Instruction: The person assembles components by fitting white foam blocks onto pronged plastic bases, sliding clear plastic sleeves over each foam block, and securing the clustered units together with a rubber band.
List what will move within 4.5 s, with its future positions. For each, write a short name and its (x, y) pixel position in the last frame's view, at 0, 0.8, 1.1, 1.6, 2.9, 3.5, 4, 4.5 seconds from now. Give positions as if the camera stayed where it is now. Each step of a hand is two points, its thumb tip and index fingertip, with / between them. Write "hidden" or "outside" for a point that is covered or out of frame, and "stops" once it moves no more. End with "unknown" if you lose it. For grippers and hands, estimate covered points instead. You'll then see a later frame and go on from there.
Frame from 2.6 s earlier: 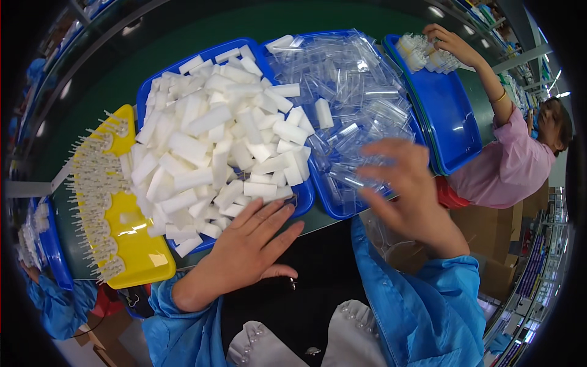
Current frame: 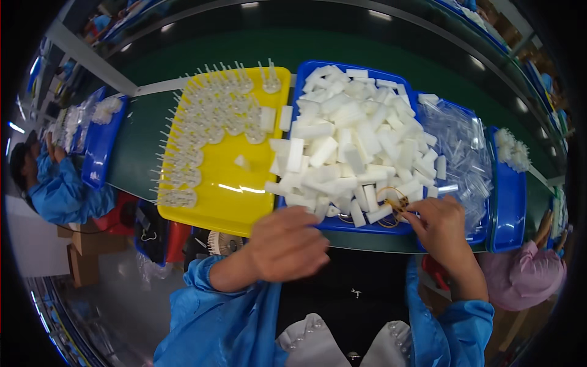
white pronged plastic base: hidden hidden (188, 153) (314, 262) (370, 252) (365, 255) (361, 253) (352, 254)
white foam block: (379, 213) (379, 213) (379, 213) hidden (407, 222) (392, 237) (380, 247) (376, 246)
left hand: (319, 249)/(320, 240) (208, 145)/(212, 130) (179, 159)/(172, 142) (310, 268)/(304, 256) (365, 262)/(375, 259) (364, 260)/(368, 244) (359, 258)/(366, 244) (347, 259)/(355, 245)
right hand: (407, 216)/(413, 213) (444, 217)/(450, 215) (374, 230)/(388, 223) (352, 223)/(363, 216) (412, 218)/(417, 206) (405, 234)/(405, 210) (390, 244)/(390, 233) (379, 251)/(384, 231)

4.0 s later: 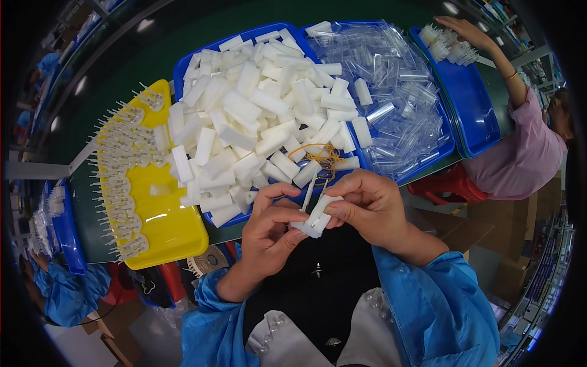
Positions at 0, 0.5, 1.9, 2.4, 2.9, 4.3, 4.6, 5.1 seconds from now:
white pronged plastic base: (305, 228) (294, 234) (299, 236) (307, 238) (311, 235) (300, 243) (298, 240) (298, 236)
white foam block: (322, 214) (315, 216) (319, 219) (328, 225) (330, 222) (324, 239) (322, 236) (319, 230)
white foam block: hidden hidden (339, 168) (340, 188) (331, 204) (320, 229) (320, 229) (312, 231)
left hand: (306, 234)/(306, 217) (293, 241)/(292, 224) (303, 241)/(308, 232) (310, 243)/(312, 237) (312, 246)/(319, 238) (301, 250)/(300, 234) (298, 247)/(297, 228) (299, 239)/(298, 223)
right hand: (331, 207)/(326, 194) (318, 223)/(313, 198) (354, 172)/(355, 163) (358, 193)/(354, 183) (358, 211)/(357, 200) (330, 245)/(344, 234) (328, 245)/(338, 229) (321, 241)/(319, 220)

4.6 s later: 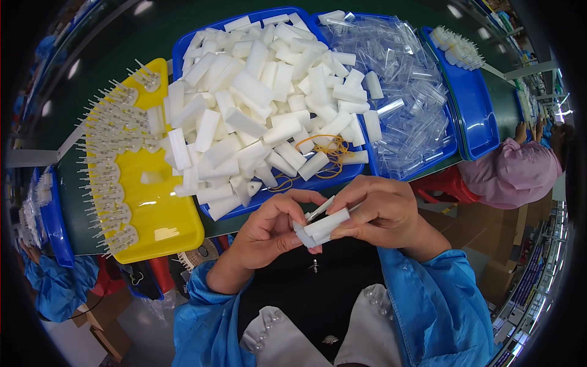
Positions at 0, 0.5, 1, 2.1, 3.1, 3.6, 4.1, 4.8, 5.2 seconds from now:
white foam block: (328, 230) (324, 224) (321, 217) (321, 221) hidden hidden hidden hidden hidden
white foam block: (327, 224) (319, 225) (313, 219) (314, 217) hidden hidden hidden hidden hidden
white foam block: hidden hidden hidden (336, 157) (338, 177) (332, 195) (321, 220) (317, 217) (319, 222)
left hand: (303, 241)/(303, 222) (303, 233)/(303, 216) (294, 236)/(296, 222) (300, 241)/(311, 237) (301, 235)/(320, 229) (302, 233)/(319, 228) (306, 235)/(304, 220) (296, 239)/(295, 225) (299, 241)/(302, 229)
right hand: (335, 240)/(346, 224) (328, 236)/(328, 214) (308, 155)/(304, 134) (343, 166)/(324, 153) (346, 169)/(338, 159) (342, 184)/(332, 173) (330, 218)/(325, 208) (301, 135)/(297, 121) (305, 139)/(303, 124)

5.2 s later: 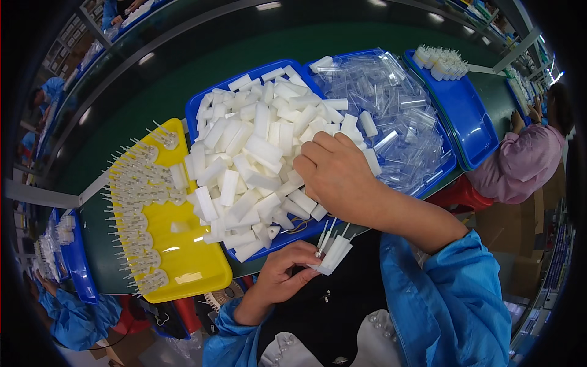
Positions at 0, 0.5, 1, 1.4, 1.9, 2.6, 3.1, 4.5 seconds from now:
white pronged plastic base: (320, 268) (321, 267) (329, 271) (331, 274) (334, 271) (333, 265) (326, 267) (325, 269)
white foam block: (334, 254) (333, 251) (341, 254) (343, 258) (347, 254) hidden hidden hidden
white foam block: hidden (336, 191) (351, 208) (352, 224) (352, 225) (341, 239) (338, 252) (339, 251)
left hand: (318, 273)/(320, 262) (319, 271)/(322, 263) (325, 275)/(332, 267) (328, 277)/(335, 270) (331, 274)/(338, 267) (330, 268)/(334, 256) (324, 271)/(322, 254) (322, 274)/(321, 263)
right hand: (313, 183)/(309, 170) (355, 192)/(349, 188) (369, 207)/(365, 205) (367, 227)/(366, 221) (371, 231)/(372, 225) (357, 243)/(360, 236) (352, 258)/(359, 248) (344, 171)/(327, 167)

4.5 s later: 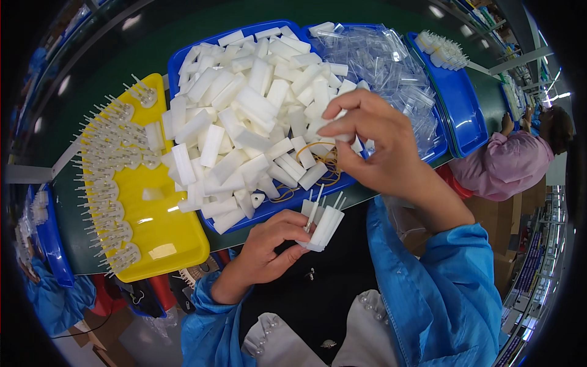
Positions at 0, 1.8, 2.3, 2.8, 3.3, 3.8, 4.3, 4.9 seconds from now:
white pronged plastic base: (311, 245) (320, 243) (301, 233) (290, 226) (294, 213) (293, 213) (295, 213) (289, 213)
white foam block: (334, 129) (331, 225) (314, 228) (304, 225) (308, 212) (307, 207) (311, 207) (305, 207)
clear plastic sleeve: hidden hidden hidden hidden hidden (384, 127) (376, 169) (344, 187)
left hand: (308, 249)/(308, 238) (318, 243)/(321, 232) (328, 238)/(323, 208) (312, 232)/(311, 215) (319, 220)/(317, 205) (316, 215)/(317, 197) (322, 215)/(322, 193) (318, 211)/(311, 193)
right hand: (343, 139)/(325, 132) (340, 223)/(337, 210) (330, 232)/(337, 222) (398, 151)/(399, 136) (376, 155)/(383, 137) (382, 138)/(392, 125) (378, 182)/(374, 151) (351, 189)/(341, 165)

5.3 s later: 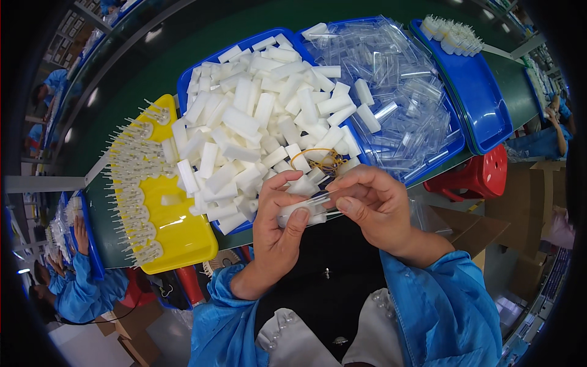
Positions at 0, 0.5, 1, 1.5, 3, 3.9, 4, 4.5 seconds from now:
white pronged plastic base: (282, 217) (287, 219) (293, 224) (288, 232) (286, 223) stops
white foam block: (296, 213) (303, 212) (312, 218) (308, 215) (301, 221) (298, 213) stops
clear plastic sleeve: (323, 201) (329, 200) (318, 214) (310, 215) (304, 220) (301, 212) stops
left hand: (306, 212)/(304, 202) (312, 215)/(310, 203) (331, 236)/(301, 188) (317, 300)/(258, 207) (310, 225)/(306, 208) (308, 218)/(302, 204) stops
right hand: (340, 205)/(334, 183) (344, 201)/(337, 181) (338, 212)/(336, 194) (328, 245)/(326, 229) (393, 117)/(386, 113) (349, 186)/(358, 167) (346, 182)/(352, 162) (353, 182)/(346, 145)

